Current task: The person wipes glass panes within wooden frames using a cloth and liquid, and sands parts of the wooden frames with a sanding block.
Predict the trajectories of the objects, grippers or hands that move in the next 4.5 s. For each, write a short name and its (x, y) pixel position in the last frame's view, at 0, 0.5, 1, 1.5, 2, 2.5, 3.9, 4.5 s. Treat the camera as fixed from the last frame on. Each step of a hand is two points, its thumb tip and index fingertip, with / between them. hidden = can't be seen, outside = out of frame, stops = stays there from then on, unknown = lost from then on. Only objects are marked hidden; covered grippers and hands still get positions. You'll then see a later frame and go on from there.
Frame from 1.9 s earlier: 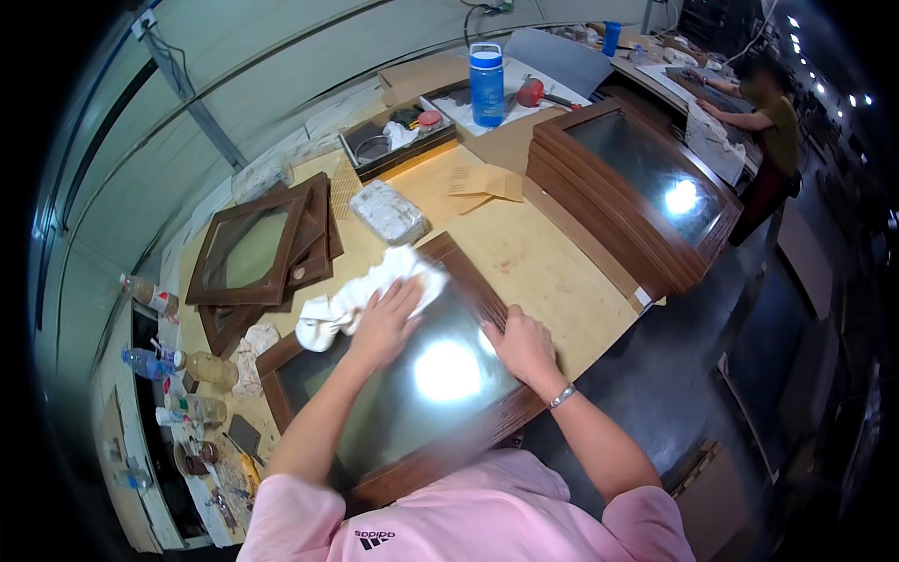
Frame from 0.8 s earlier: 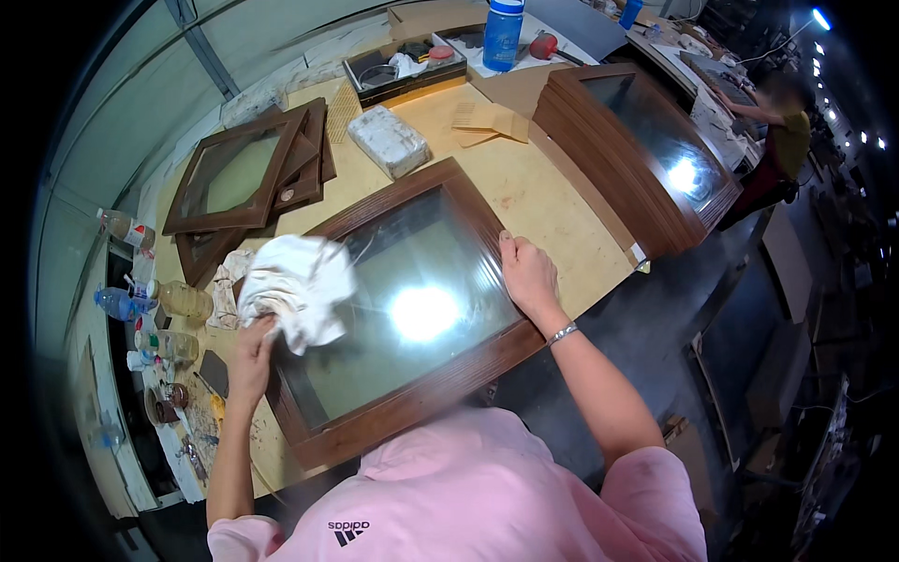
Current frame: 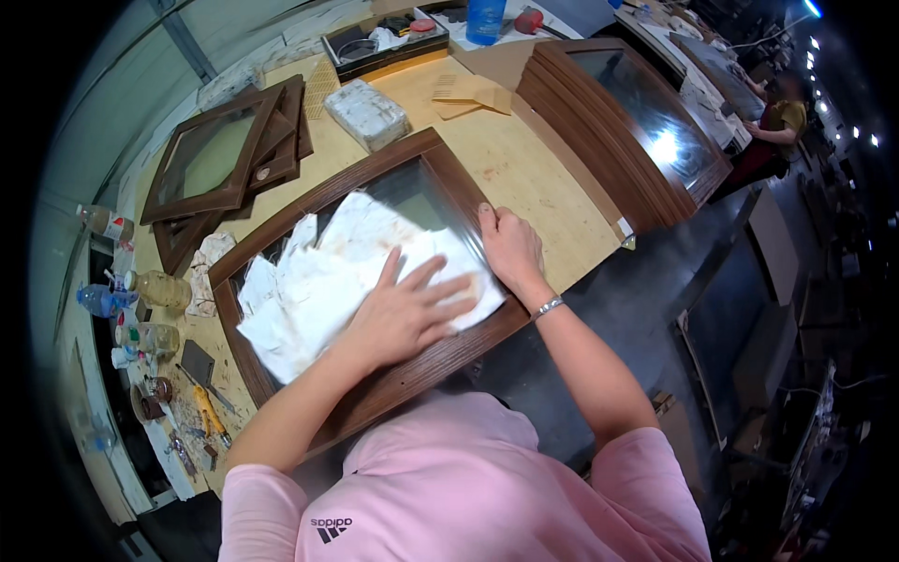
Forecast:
white wiping cloth: (344, 281) (328, 224) (215, 297) (290, 314) (317, 313) (285, 289) (285, 392) (200, 373)
left hand: (451, 333)/(470, 299) (411, 226)/(422, 188) (217, 326)/(220, 311) (367, 362)/(379, 322) (382, 372)/(400, 340) (332, 290)/(340, 257) (212, 328)/(213, 319) (165, 397)/(162, 383)
right hand: (484, 207)/(495, 230) (479, 221)/(497, 234) (473, 225)/(499, 230) (484, 223)/(508, 229) (486, 223)/(509, 228) (484, 221)/(509, 229) (487, 221)/(507, 227) (499, 215)/(518, 225)

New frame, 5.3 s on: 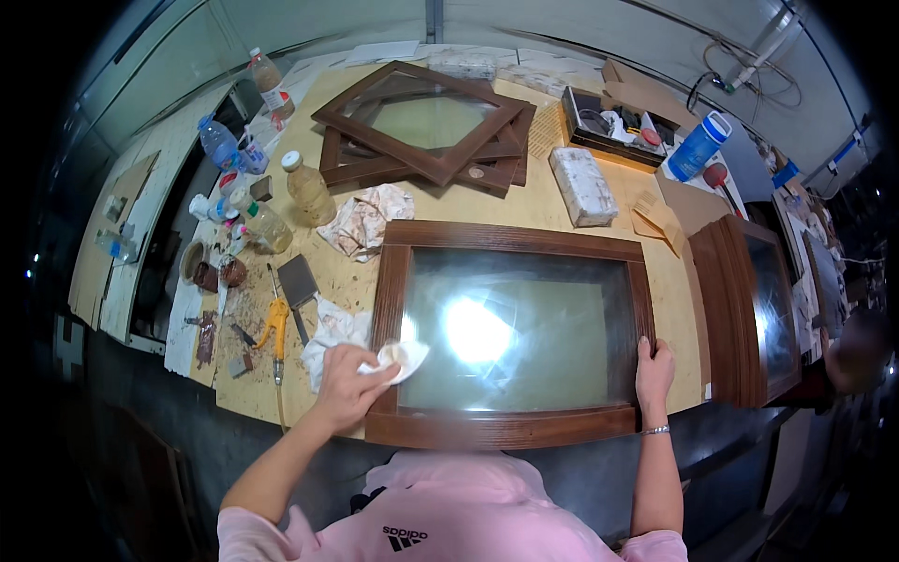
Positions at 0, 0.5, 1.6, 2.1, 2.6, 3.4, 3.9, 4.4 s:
white wiping cloth: (344, 341) (340, 337) (496, 330) (519, 336) (516, 351) (517, 368) stops
small gray sanding block: (240, 365) (240, 365) (241, 365) (369, 292) (403, 266) (399, 303) (367, 240) (360, 280)
left hand: (385, 384)/(399, 374) (385, 344)/(395, 331) (251, 370)/(235, 359) (371, 305)/(370, 277) (394, 282)/(398, 261) (398, 319)/(398, 300) (365, 249)/(368, 237) (361, 291)/(366, 272)
right hand: (645, 337)/(648, 351) (646, 335)/(649, 350) (542, 352)/(545, 330) (530, 382)/(537, 374) (523, 392)/(524, 380) (522, 393)/(515, 372) stops

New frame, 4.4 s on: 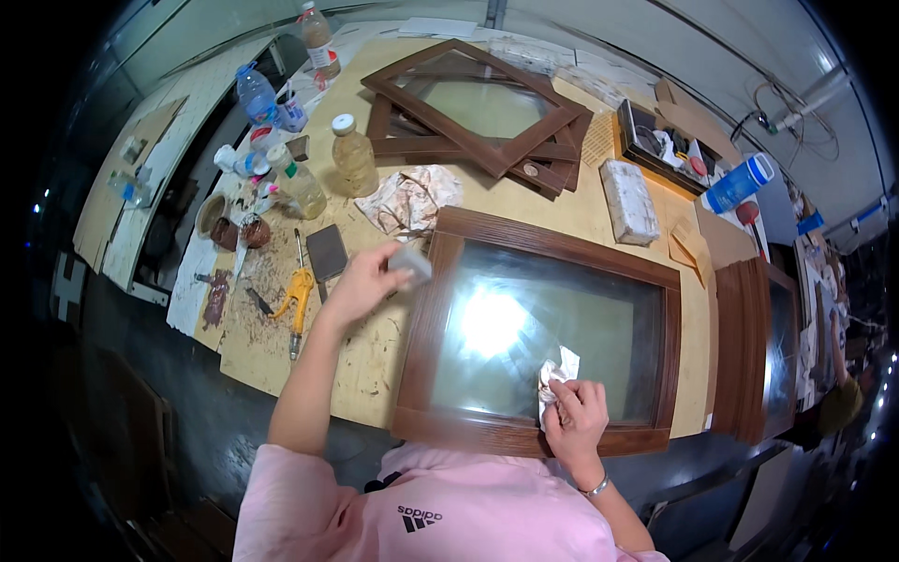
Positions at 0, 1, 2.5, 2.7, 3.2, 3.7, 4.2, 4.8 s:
white wiping cloth: (556, 382) (498, 400) (457, 343) (465, 339) (462, 341) (469, 357) (370, 410) (317, 399)
small gray sanding block: (410, 266) (247, 298) stops
left hand: (408, 277)/(415, 258) (458, 413)/(464, 348) (450, 377)/(461, 343) (458, 374)/(474, 343) (457, 374)/(473, 346) (471, 389)/(485, 361) (386, 434)/(381, 412) (324, 415)/(312, 391)
right hand: (557, 404)/(554, 385) (511, 390)/(505, 369) (573, 420)/(594, 388) (571, 427)/(597, 399) (499, 470)/(523, 443) (572, 476)/(572, 459) (644, 408)/(669, 382) (639, 412)/(666, 385)

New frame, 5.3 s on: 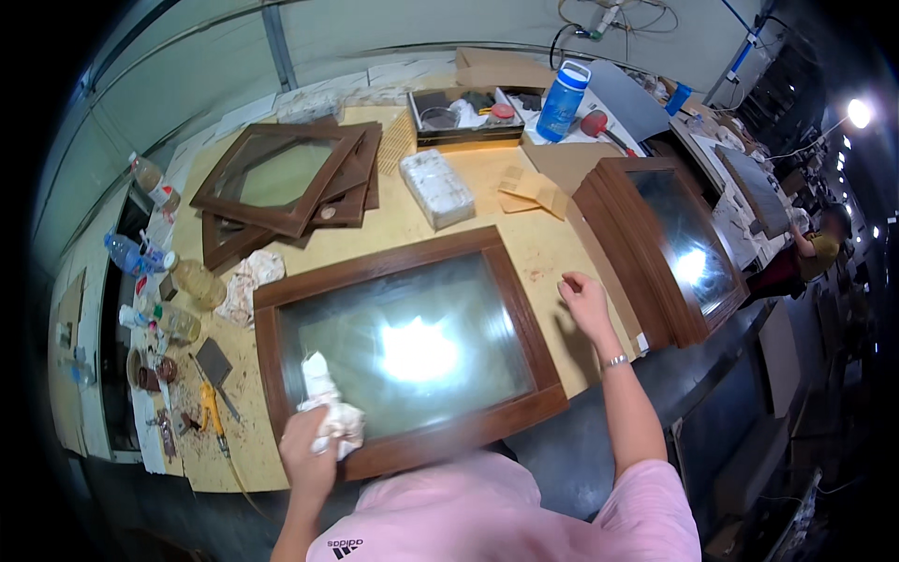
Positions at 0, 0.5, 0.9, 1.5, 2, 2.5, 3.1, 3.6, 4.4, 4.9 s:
white wiping cloth: (332, 410) (237, 421) (240, 437) (246, 413) stops
tan sticker sheet: (534, 190) (514, 187) (521, 204) (400, 304) (347, 406) (354, 429) (372, 427) (389, 425) (379, 423) (379, 424)
left hand: (337, 434)/(323, 411) (241, 426)/(216, 414) (245, 437)/(221, 434) (373, 322)/(346, 286) (315, 391)/(308, 377) (330, 403)/(323, 393) (346, 401)/(337, 388) (355, 406)/(350, 398) (360, 395)/(355, 391) (356, 393)/(353, 391)
right hand: (560, 285)/(564, 275) (519, 185)/(528, 170) (521, 189)/(526, 182) (426, 293)/(429, 285) (355, 392)/(353, 385) (367, 400)/(364, 397) (387, 401)/(381, 394) (393, 409)/(393, 406) (389, 398)/(392, 394) (388, 388)/(388, 391)

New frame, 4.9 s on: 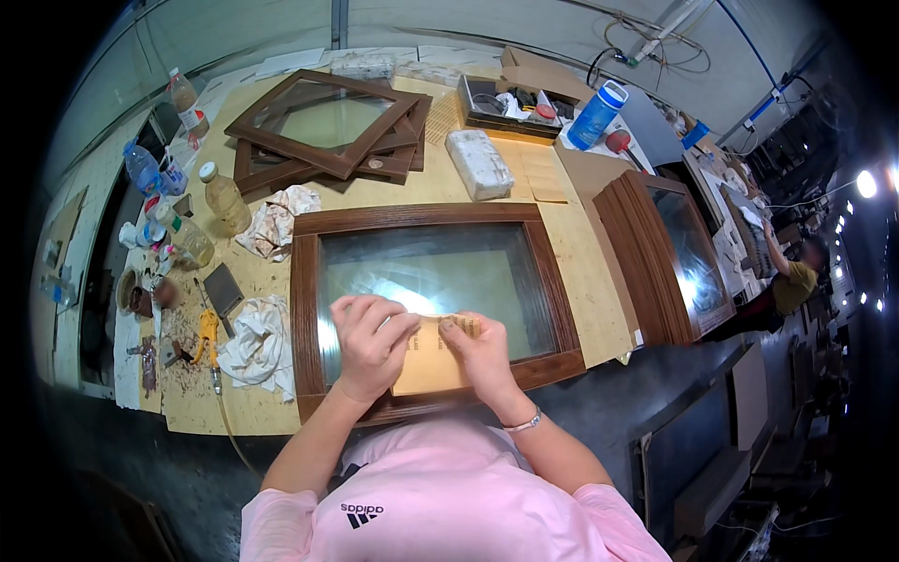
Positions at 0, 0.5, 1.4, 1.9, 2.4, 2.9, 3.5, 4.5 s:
tan sticker sheet: (430, 357) (429, 367) (432, 366) (428, 369) (431, 370) (439, 374) (439, 379) (420, 376)
left hand: (413, 323)/(412, 319) (425, 341)/(420, 336) (425, 334)/(423, 325) (431, 336)/(426, 334) (430, 342)/(427, 334) (431, 339)/(432, 336) (435, 346)/(435, 344) (323, 270)/(313, 263)
right hand: (441, 324)/(438, 328) (442, 337)/(441, 340) (439, 332)/(436, 339) (443, 338)/(443, 343) (448, 337)/(445, 344) (448, 332)/(454, 345) (447, 329)/(449, 349) (439, 333)/(443, 350)

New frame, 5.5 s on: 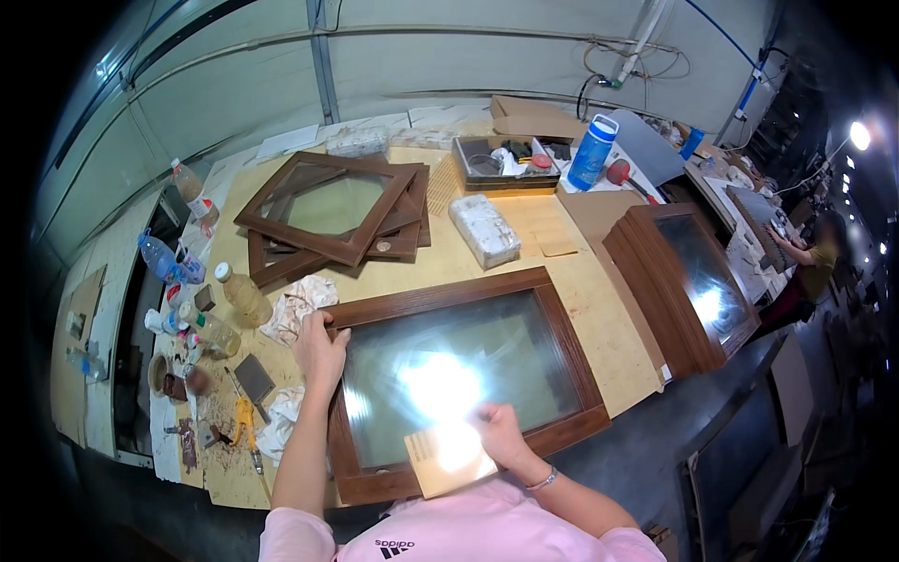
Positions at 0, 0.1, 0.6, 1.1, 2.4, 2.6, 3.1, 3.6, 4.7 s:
tan sticker sheet: (449, 455) (463, 448) (358, 413) (366, 435) (371, 440) (372, 437) (368, 418) (476, 363) (596, 288)
left hand: (347, 335)/(328, 321) (376, 339)/(362, 322) (334, 421)/(325, 414) (336, 440)/(329, 442) (343, 443)/(334, 447) (344, 440)/(336, 442) (341, 423)/(336, 417) (420, 386)/(405, 370) (316, 420)/(283, 388)
right hand: (462, 419)/(460, 424) (481, 408)/(480, 415) (463, 233)/(466, 228) (443, 222)/(448, 212) (449, 212)/(448, 211) (446, 203)/(448, 204) (402, 363)/(387, 336) (495, 335)/(489, 337) (574, 313)/(574, 305)

